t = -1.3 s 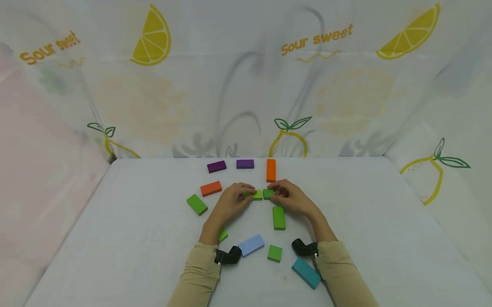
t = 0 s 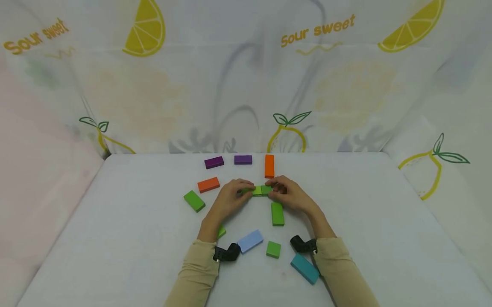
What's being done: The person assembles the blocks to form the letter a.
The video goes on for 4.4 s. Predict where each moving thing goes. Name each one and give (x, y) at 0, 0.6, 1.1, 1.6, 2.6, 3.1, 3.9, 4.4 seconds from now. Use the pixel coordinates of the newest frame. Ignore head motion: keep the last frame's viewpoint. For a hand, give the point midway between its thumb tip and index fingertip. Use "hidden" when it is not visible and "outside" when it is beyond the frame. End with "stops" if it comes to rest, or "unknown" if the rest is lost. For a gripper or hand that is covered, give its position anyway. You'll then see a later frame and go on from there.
right hand: (264, 191) (269, 181) (271, 163) (265, 158) (264, 161) (264, 159) (261, 161) (260, 163)

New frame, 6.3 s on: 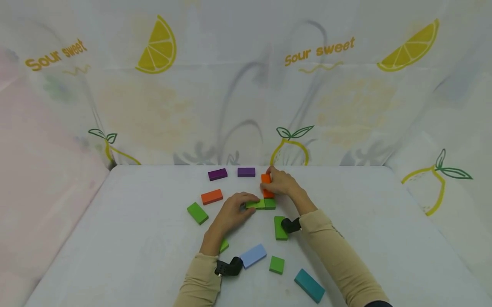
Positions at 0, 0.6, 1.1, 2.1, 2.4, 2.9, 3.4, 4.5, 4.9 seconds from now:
right hand: (260, 180) (261, 180) (260, 181) (268, 185) (268, 192) (269, 196) stops

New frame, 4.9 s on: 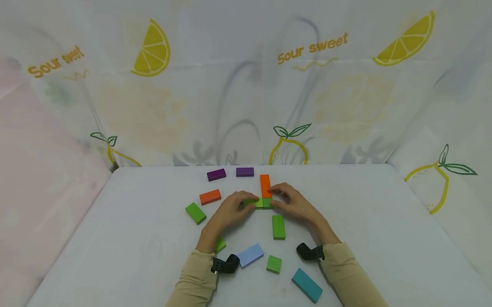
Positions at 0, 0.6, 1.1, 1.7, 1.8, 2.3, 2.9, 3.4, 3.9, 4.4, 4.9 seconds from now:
left hand: (253, 204) (248, 188) (239, 178) (241, 173) (241, 173) (241, 173) (241, 172) (240, 174) (241, 175) stops

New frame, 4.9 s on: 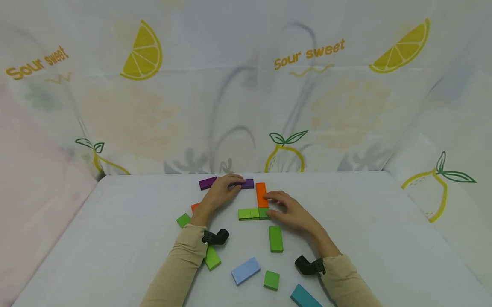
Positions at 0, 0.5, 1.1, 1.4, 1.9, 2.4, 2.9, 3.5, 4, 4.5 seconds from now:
left hand: (239, 185) (239, 185) (240, 186) (240, 186) (240, 186) (239, 183) (230, 177) (209, 180) stops

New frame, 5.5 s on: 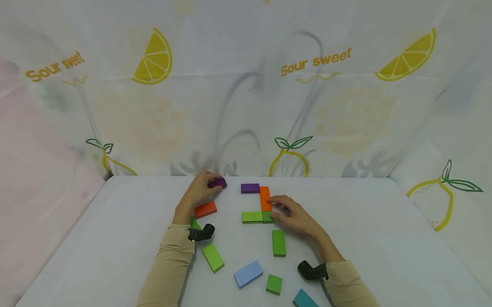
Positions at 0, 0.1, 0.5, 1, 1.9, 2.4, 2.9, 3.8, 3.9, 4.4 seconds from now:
dark purple block: (218, 184) (218, 184) (222, 186) (226, 187) (231, 189) stops
left hand: (217, 184) (218, 184) (222, 186) (226, 188) (231, 190) (231, 190) (232, 190) (232, 187) (230, 184) (224, 183)

